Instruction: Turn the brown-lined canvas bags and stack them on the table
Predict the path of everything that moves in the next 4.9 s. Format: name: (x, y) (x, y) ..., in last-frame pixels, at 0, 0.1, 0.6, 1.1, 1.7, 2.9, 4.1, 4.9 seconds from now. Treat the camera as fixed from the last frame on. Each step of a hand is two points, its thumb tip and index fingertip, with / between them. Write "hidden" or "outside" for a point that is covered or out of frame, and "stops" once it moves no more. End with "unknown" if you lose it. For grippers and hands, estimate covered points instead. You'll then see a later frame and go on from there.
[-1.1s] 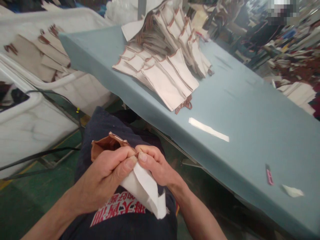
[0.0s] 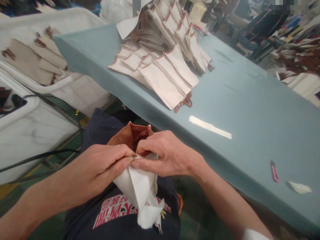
cream canvas bag with brown lining: (136, 173) (137, 172) (140, 172) (138, 180) (138, 183) (138, 195) (145, 194) (144, 173)
left hand: (133, 159)/(129, 173) (133, 158)/(135, 166) (126, 165)/(139, 162) (125, 171)/(143, 168) (135, 167)/(131, 186) (138, 178)/(127, 193) (148, 174)/(128, 182) (152, 174)/(138, 193)
right hand: (126, 164)/(145, 165) (129, 162)/(143, 164) (136, 161)/(144, 164) (133, 167)/(142, 168) (149, 171)/(148, 176) (135, 180)/(151, 180) (148, 166)/(151, 177) (140, 157)/(148, 165)

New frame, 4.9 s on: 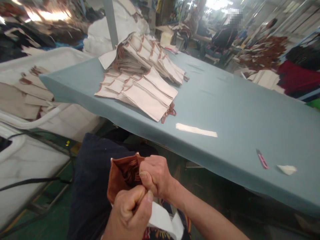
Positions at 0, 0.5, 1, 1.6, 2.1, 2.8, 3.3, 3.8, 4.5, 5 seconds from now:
cream canvas bag with brown lining: (138, 190) (143, 196) (136, 186) (137, 196) (133, 199) (127, 192) (132, 173) (128, 195) (125, 209) (124, 210)
right hand: (132, 174)/(142, 181) (148, 147)/(136, 161) (147, 166)/(164, 175) (133, 185)/(151, 173) (123, 190)/(149, 176) (117, 158)/(137, 152) (136, 160)/(143, 162) (130, 173)/(139, 174) (133, 180)/(133, 171) (119, 194)/(129, 176)

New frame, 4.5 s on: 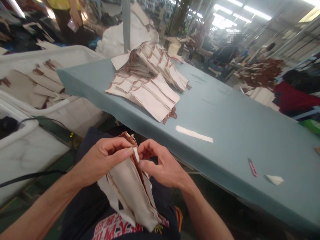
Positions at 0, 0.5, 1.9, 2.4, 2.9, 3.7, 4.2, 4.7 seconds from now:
cream canvas bag with brown lining: (130, 185) (131, 184) (126, 188) (126, 189) (125, 192) (128, 193) (126, 191) (122, 186)
left hand: (136, 151)/(133, 159) (136, 161)/(139, 169) (132, 158)/(127, 166) (135, 161)/(125, 167) (132, 159)/(125, 170) (122, 170)/(137, 166) (118, 171)/(132, 169) (126, 162)/(118, 183)
right hand: (138, 164)/(138, 157) (129, 169)/(137, 158) (137, 155)/(141, 158) (122, 165)/(139, 161) (126, 166)/(137, 167) (131, 167)/(136, 169) (124, 163)/(134, 170) (135, 168)/(140, 181)

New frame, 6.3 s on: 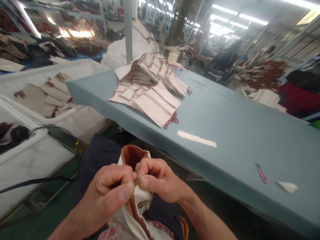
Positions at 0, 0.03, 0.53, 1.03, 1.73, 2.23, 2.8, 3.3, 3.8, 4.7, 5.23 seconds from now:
cream canvas bag with brown lining: (135, 197) (135, 197) (139, 194) (174, 180) (152, 185) (148, 188) (141, 191) (145, 192) (146, 192) (142, 191) (139, 191)
left hand: (132, 180)/(115, 202) (133, 178)/(115, 198) (130, 159)/(101, 185) unknown
right hand: (134, 189)/(144, 184) (134, 187)/(145, 181) (157, 167)/(159, 164) (169, 162)/(174, 163) (155, 159)/(160, 158) (160, 156)/(159, 167) (153, 159)/(156, 164) (155, 162)/(157, 164) (153, 158)/(157, 162) (151, 161)/(153, 160) (157, 156)/(152, 162)

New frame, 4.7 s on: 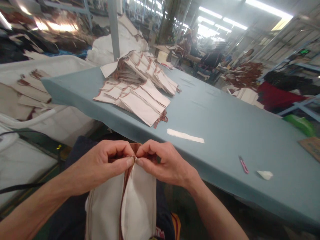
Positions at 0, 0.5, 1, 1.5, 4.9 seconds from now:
cream canvas bag with brown lining: (123, 195) (121, 195) (116, 199) (126, 198) (137, 184)
left hand: (136, 161)/(126, 170) (132, 161)/(124, 168) (127, 160)/(123, 170) (132, 159)/(131, 168) unknown
right hand: (135, 162)/(137, 161) (141, 156)/(136, 163) (133, 162)/(133, 161) (139, 167)/(149, 164) (122, 162)/(142, 164)

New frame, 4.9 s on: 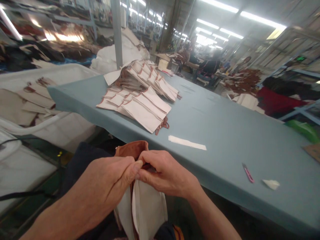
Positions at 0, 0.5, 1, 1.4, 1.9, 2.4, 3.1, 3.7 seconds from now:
cream canvas bag with brown lining: (140, 197) (132, 200) (132, 205) (130, 210) (132, 207) (145, 196) (151, 194) (147, 192)
right hand: (126, 174)/(145, 174) (126, 182)/(140, 180) (132, 177)/(140, 185) (126, 196)/(140, 187) (144, 156)/(151, 169) (161, 143)/(164, 162) (147, 147)/(157, 164) (151, 159)/(158, 174)

